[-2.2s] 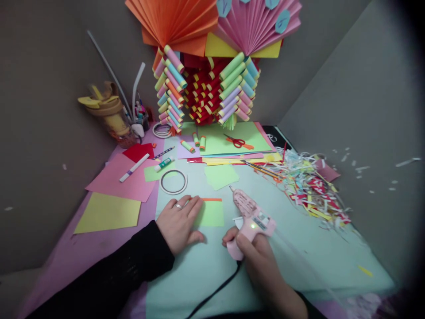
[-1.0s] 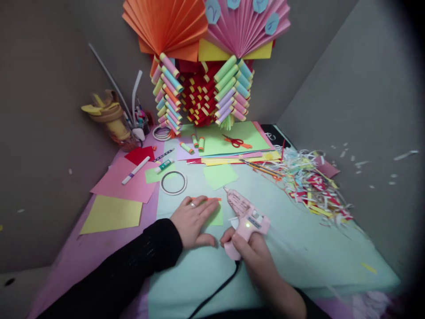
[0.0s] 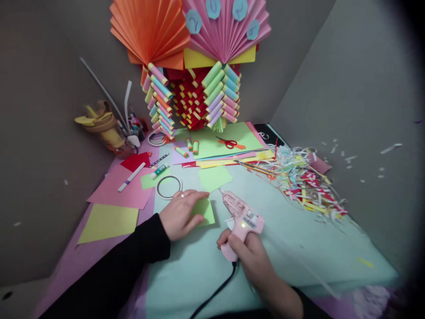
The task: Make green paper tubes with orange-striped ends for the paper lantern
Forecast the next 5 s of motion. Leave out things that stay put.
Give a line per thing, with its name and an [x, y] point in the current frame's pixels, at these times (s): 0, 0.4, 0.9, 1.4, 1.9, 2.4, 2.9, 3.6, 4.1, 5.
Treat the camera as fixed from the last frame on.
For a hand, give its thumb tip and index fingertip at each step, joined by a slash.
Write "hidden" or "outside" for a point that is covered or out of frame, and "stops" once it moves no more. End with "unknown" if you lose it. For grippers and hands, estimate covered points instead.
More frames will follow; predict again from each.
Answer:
pink hot glue gun: [242, 222] [242, 223] [242, 222] [241, 222] [242, 223] [242, 222] [242, 222] [240, 223] [209, 239] [203, 239]
green paper rectangle with orange edge: [202, 212] [198, 212] [194, 214] [192, 214] [192, 214] [192, 214] [192, 214] [198, 210] stops
left hand: [205, 216]/[207, 195] [195, 209]/[203, 198] [197, 199]/[189, 172] [183, 195]/[191, 181] [183, 197]/[193, 192] [179, 190]/[174, 183] [181, 219]/[187, 220] [189, 237]/[193, 217] [174, 218]/[183, 223] [176, 218]/[183, 224]
right hand: [226, 233]/[221, 243] [225, 234]/[220, 243] [226, 233]/[220, 244] [224, 234]/[219, 244] [226, 234]/[220, 244] [225, 234]/[220, 244] [225, 233]/[220, 243] [224, 232]/[219, 236] [206, 258]/[200, 244] [203, 256]/[188, 235]

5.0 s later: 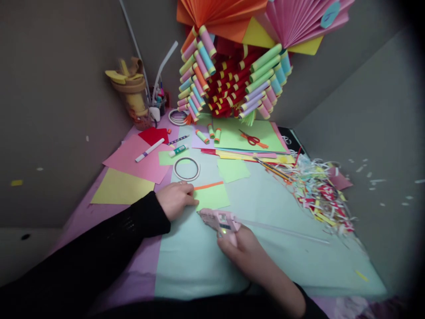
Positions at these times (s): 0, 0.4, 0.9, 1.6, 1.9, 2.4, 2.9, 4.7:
pink hot glue gun: [222, 223] [222, 223] [223, 227] [256, 218] [255, 225] [253, 224] [252, 223] [274, 219]
left hand: [192, 199]/[196, 205] [191, 199]/[196, 205] [194, 200]/[196, 205] [192, 201]/[194, 206] [187, 200]/[194, 206] [188, 200]/[196, 206] [187, 201]/[195, 206] [202, 211]/[211, 209]
right hand: [220, 238]/[207, 216] [221, 238]/[207, 216] [221, 240]/[206, 222] [244, 227]/[239, 225] [245, 235]/[249, 245] [244, 235]/[253, 248] [247, 236]/[240, 236] [261, 220]/[254, 204]

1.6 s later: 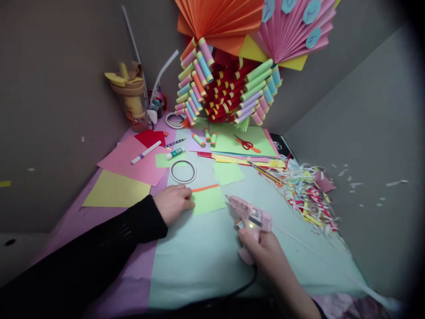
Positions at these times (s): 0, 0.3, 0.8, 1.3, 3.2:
pink hot glue gun: [251, 220] [249, 227] [248, 226] [247, 225] [268, 220]
left hand: [188, 203]/[190, 209] [184, 203]/[191, 209] [184, 203]/[192, 209] [184, 204]/[192, 209] [199, 214]/[208, 212]
right hand: [239, 229]/[235, 227] [240, 236]/[244, 246] [240, 237]/[248, 249] [243, 238]/[235, 238] [256, 221]/[249, 206]

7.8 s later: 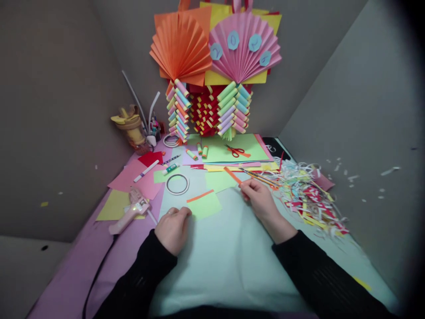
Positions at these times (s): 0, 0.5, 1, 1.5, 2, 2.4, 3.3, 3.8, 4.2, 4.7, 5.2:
orange paper strip: [233, 176] [213, 212] [209, 217] [209, 216] [210, 210] [215, 201] [209, 211] [204, 217] stops
left hand: [183, 219]/[189, 215] [207, 218]/[203, 212] [196, 221]/[196, 226] [195, 221]/[195, 227] [187, 214]/[188, 218] [180, 216]/[191, 212] [185, 214]/[190, 213] [187, 215]/[190, 212] [188, 216]/[190, 212] [193, 218]/[191, 211] [194, 217]/[192, 210]
right hand: [240, 184]/[242, 190] [234, 211]/[225, 207] [225, 214]/[222, 217] [219, 212]/[220, 213] [220, 208]/[222, 211] [224, 199]/[225, 202] [217, 207]/[217, 208] [212, 211]/[211, 212] stops

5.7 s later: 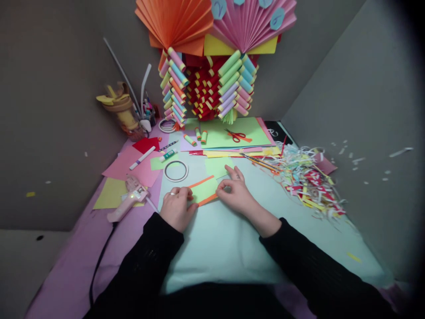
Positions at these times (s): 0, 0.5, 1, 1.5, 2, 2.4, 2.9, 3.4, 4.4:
left hand: [194, 203]/[192, 197] [194, 203]/[192, 196] [194, 203]/[192, 197] [193, 203]/[191, 197] [193, 202]/[191, 197] [188, 199]/[191, 196] [185, 198]/[191, 197] [185, 198]/[191, 197] [167, 183]/[164, 184]
right hand: [218, 192]/[218, 193] [224, 191]/[224, 192] [224, 190]/[224, 192] [224, 190]/[225, 191] [223, 190]/[225, 185] [226, 186]/[227, 180] [217, 207]/[204, 207] [212, 214]/[196, 209] [212, 212]/[197, 205]

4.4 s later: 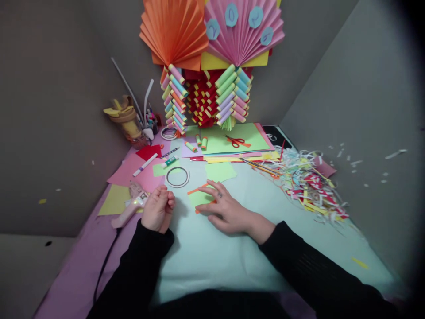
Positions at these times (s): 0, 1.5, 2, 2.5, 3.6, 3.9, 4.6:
green paper rectangle with orange edge: [201, 198] [202, 198] [203, 196] [206, 197] [197, 202] [194, 202] [204, 207]
orange paper strip: [203, 209] [205, 206] [207, 206] [210, 206] [197, 213] [195, 214] [193, 216]
left hand: [168, 188]/[166, 189] [196, 207]/[195, 192] [185, 203]/[190, 199] [196, 212]/[197, 206] [188, 200]/[177, 187] [186, 201]/[175, 188] [185, 205]/[179, 189]
right hand: [213, 217]/[198, 210] [214, 197]/[204, 191] [228, 203]/[224, 210] [222, 191]/[215, 188] [213, 185]/[211, 185] [213, 193]/[212, 193] [212, 197]/[207, 201]

